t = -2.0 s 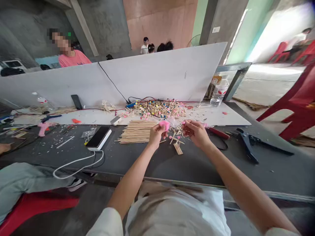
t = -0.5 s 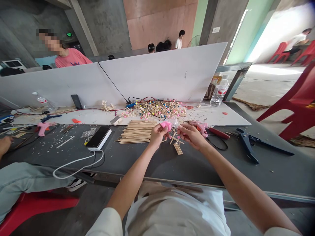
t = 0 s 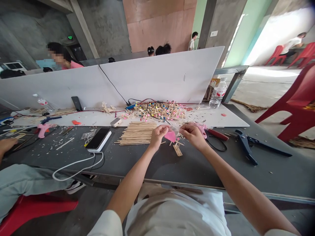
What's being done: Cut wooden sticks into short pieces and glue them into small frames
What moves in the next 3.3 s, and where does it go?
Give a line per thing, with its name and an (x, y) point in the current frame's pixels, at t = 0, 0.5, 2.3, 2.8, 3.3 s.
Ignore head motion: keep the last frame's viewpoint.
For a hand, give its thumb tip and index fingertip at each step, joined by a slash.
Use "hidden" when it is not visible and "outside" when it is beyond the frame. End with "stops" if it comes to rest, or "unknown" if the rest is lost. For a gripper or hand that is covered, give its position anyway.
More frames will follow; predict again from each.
pink clay in clear plastic bag: (171, 135) (170, 142) (193, 114) stops
left hand: (170, 129)/(171, 130) (172, 132)/(171, 135) (161, 114)/(166, 111) (157, 116)/(173, 112) unknown
right hand: (179, 130)/(181, 134) (175, 134)/(175, 138) (165, 120)/(162, 109) (159, 122)/(159, 110) (159, 124)/(161, 108)

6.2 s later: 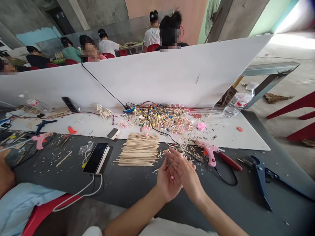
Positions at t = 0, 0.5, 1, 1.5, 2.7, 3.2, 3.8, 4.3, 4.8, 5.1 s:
small stick frame with pink clay tips: hidden (178, 167) (178, 167) (179, 168) (167, 163) (167, 155) (168, 153) stops
small pink clay ball: (172, 177) hidden hidden hidden hidden hidden (177, 165) stops
left hand: (169, 156)/(182, 157) (167, 161)/(184, 164) (168, 183)/(171, 188) (173, 168)/(174, 164) (162, 166)/(163, 170) (162, 164)/(163, 166) stops
right hand: (173, 158)/(165, 150) (175, 185)/(172, 186) (197, 190)/(196, 192) (209, 192)/(211, 201) (195, 172)/(193, 171) (181, 166)/(178, 167) (178, 164)/(174, 165) (176, 164)/(173, 166) (175, 164)/(172, 166) (177, 161)/(172, 165)

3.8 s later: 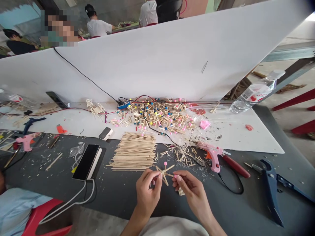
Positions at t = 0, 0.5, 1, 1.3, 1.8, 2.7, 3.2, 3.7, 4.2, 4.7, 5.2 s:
small stick frame with pink clay tips: (164, 173) (163, 172) (163, 172) (162, 171) (163, 174) (164, 187) (164, 199) (164, 195) (165, 188) (172, 188) (182, 181)
small pink clay ball: (175, 177) (173, 178) (172, 178) (172, 177) (173, 178) (173, 184) (173, 191) (174, 186) (173, 184) (176, 191) hidden
left hand: (160, 176)/(162, 176) (160, 176)/(162, 177) (160, 175)/(162, 177) (159, 175)/(162, 177) (159, 177)/(162, 178) (160, 181)/(162, 185) (161, 183)/(162, 190) (158, 185)/(161, 186) (158, 182)/(160, 181) (163, 180)/(165, 178) unknown
right hand: (177, 176)/(173, 175) (175, 176)/(171, 175) (173, 176)/(170, 176) (176, 174)/(169, 176) (175, 176)/(170, 178) (174, 187)/(170, 181) (175, 192)/(170, 188) (174, 191)/(171, 181) (188, 180)/(185, 177) (181, 182)/(179, 183) (193, 181)/(193, 182)

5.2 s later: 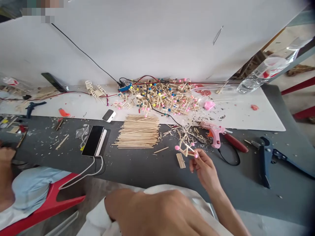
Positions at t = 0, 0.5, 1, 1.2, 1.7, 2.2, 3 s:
small stick frame with pink clay tips: (186, 149) (180, 152) (226, 111) (227, 105) (224, 104) (195, 124) (181, 149)
right hand: (194, 153)/(194, 155) (194, 152)/(192, 155) (240, 108)/(238, 113) (237, 99)/(237, 104) (235, 98)/(236, 102) (212, 121)/(210, 127) (195, 150)/(188, 147)

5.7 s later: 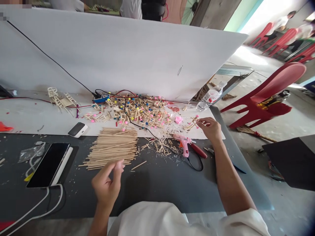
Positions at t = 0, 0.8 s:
small stick frame with pink clay tips: (193, 123) (187, 126)
right hand: (198, 122)/(197, 122) (192, 125)/(190, 123)

